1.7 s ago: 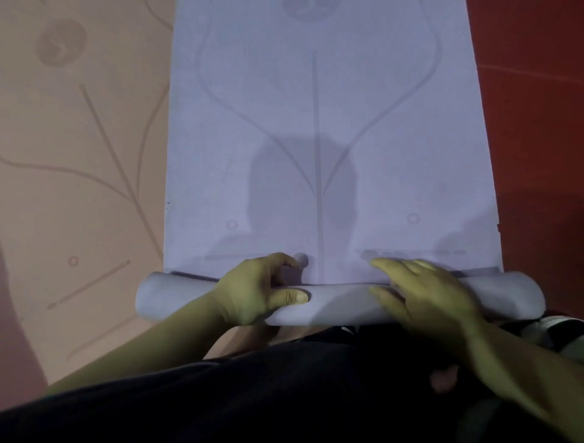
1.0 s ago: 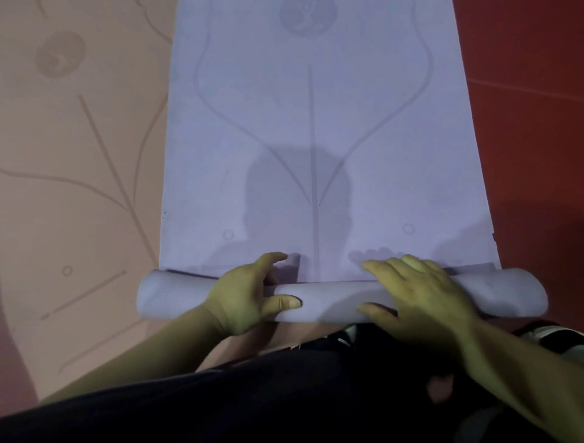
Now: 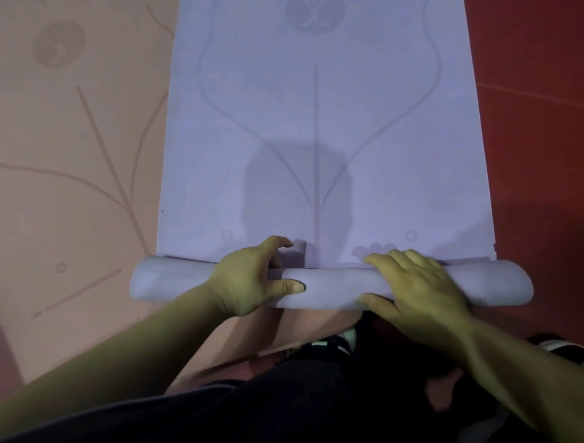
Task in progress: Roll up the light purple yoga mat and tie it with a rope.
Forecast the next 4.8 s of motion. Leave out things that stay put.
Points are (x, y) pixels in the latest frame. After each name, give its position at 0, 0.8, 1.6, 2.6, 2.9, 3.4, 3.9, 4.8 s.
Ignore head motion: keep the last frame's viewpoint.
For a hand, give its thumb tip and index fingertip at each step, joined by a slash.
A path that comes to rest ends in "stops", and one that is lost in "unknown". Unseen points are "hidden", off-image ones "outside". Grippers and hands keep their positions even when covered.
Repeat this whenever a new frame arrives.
light purple yoga mat: (325, 163) (325, 153) (323, 141) (324, 133) (325, 131) (323, 123) (324, 117) (321, 103)
left hand: (302, 285)/(289, 243) (297, 270)/(285, 224) (294, 270)/(286, 230) (282, 265)/(278, 224) (282, 255)/(281, 217) (278, 249)/(270, 214) (278, 253)/(270, 210) (276, 226)/(270, 192)
right hand: (362, 293)/(372, 261) (359, 265)/(367, 239) (359, 269)/(354, 238) (361, 255)/(361, 225) (361, 260)/(364, 227) (362, 253)/(366, 217) (361, 241)/(364, 212) (365, 226)/(366, 195)

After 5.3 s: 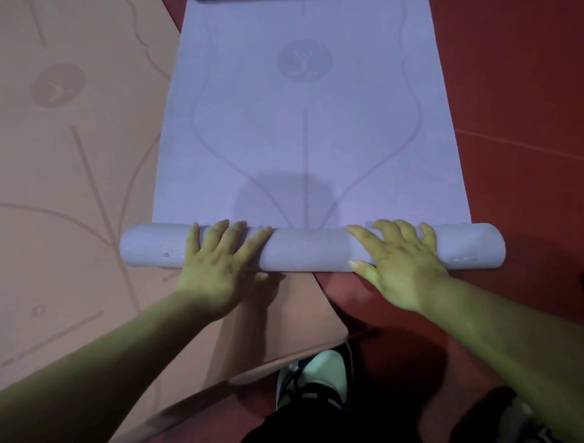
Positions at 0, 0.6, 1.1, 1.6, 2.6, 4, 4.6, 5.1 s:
light purple yoga mat: (310, 144) (311, 136) (312, 131) (312, 125) (328, 162) (327, 167) (326, 162) (325, 155)
left hand: (269, 272)/(261, 229) (268, 256)/(265, 216) (272, 248)/(270, 211) (272, 246)/(269, 206) (285, 300)/(278, 253) (294, 313)/(289, 265) (292, 297)/(285, 256) (290, 294)/(283, 255)
right hand: (355, 257)/(353, 224) (352, 254)/(354, 223) (352, 253)/(358, 219) (353, 242)/(354, 205) (368, 298)/(372, 260) (360, 314)/(368, 277) (365, 306)/(373, 269) (365, 293)/(372, 260)

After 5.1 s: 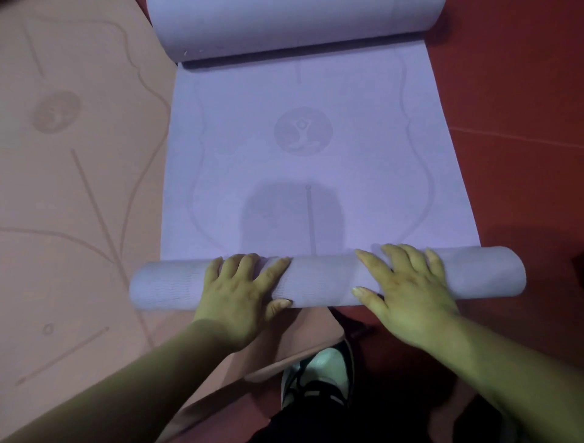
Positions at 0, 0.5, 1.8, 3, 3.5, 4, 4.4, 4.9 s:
light purple yoga mat: (312, 161) (313, 156) (313, 146) (312, 127) (313, 124) (312, 123) (310, 122) (310, 117)
left hand: (287, 296)/(278, 258) (287, 287)/(279, 248) (282, 269)/(277, 229) (285, 254)/(278, 220) (289, 249)/(283, 215) (292, 252)/(283, 213) (291, 240)/(283, 206) (285, 240)/(281, 200)
right hand: (359, 290)/(365, 258) (362, 279)/(361, 238) (357, 277)/(361, 240) (356, 254)/(359, 217) (358, 243)/(358, 204) (355, 247)/(360, 213) (355, 248)/(364, 214) (354, 219)/(360, 180)

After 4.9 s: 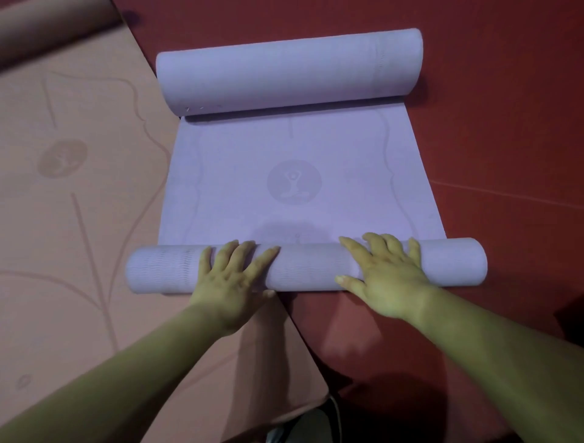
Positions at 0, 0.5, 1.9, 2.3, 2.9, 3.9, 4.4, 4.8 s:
light purple yoga mat: (297, 175) (296, 172) (303, 196) (314, 244) (311, 237) (314, 234) stops
left hand: (272, 292)/(269, 251) (274, 264)/(273, 223) (274, 310)/(273, 261) (281, 374)/(280, 314) (284, 373)/(278, 314) (282, 363)/(279, 303) (276, 360)/(278, 300) (270, 351)/(270, 304)
right hand: (339, 272)/(345, 233) (338, 266)/(344, 225) (342, 308)/(340, 254) (358, 381)/(350, 312) (353, 366)/(347, 303) (346, 366)/(349, 315) (345, 363)/(346, 311) (347, 355)/(349, 305)

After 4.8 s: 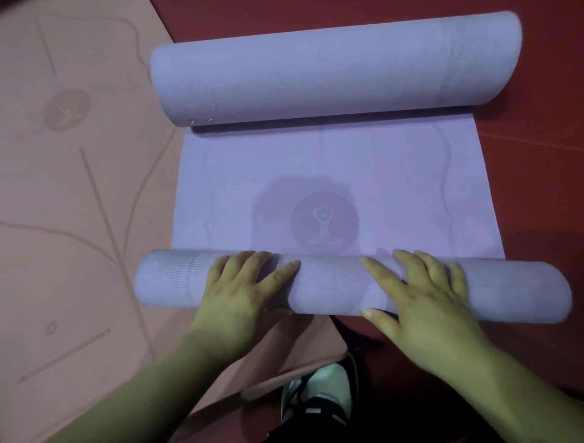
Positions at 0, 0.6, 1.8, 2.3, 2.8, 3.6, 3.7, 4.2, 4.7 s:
light purple yoga mat: (336, 183) (337, 179) (336, 169) (335, 166) (335, 163) (335, 159) (335, 157) (335, 155) (335, 151)
left hand: (288, 307)/(288, 260) (281, 303)/(278, 263) (277, 281)/(274, 242) (274, 271)/(274, 235) (273, 267)/(266, 229) (276, 253)/(273, 216) (276, 248)/(273, 211) (274, 253)/(273, 212) (274, 234)/(276, 195)
right hand: (369, 313)/(372, 264) (371, 305)/(378, 263) (372, 290)/(385, 248) (370, 287)/(386, 243) (370, 268)/(384, 230) (369, 261)/(384, 219) (368, 262)/(385, 217) (368, 246)/(381, 203) (369, 239)/(381, 202)

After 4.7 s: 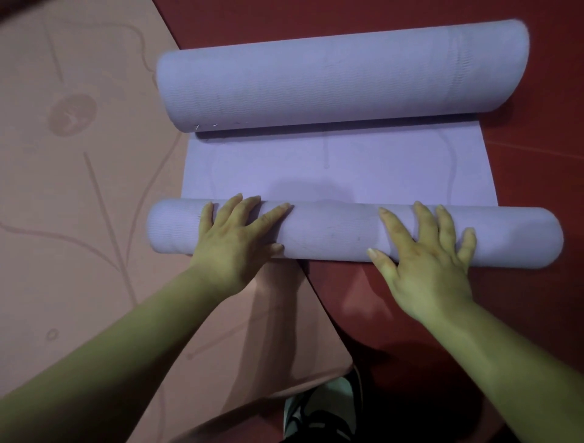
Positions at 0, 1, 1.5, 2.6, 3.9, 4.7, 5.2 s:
light purple yoga mat: (340, 159) (339, 152) (343, 144) (344, 137) (358, 262) (359, 253) (358, 243)
left hand: (278, 242)/(281, 203) (280, 248)/(284, 204) (285, 221)/(284, 182) (295, 215)/(294, 162) (305, 351)/(296, 286) (311, 318)/(298, 266) (312, 297)/(298, 246)
right hand: (375, 248)/(387, 211) (376, 231)/(388, 190) (367, 222)/(378, 177) (357, 222)/(371, 161) (386, 363)/(395, 294) (388, 309)/(403, 265) (387, 287)/(403, 245)

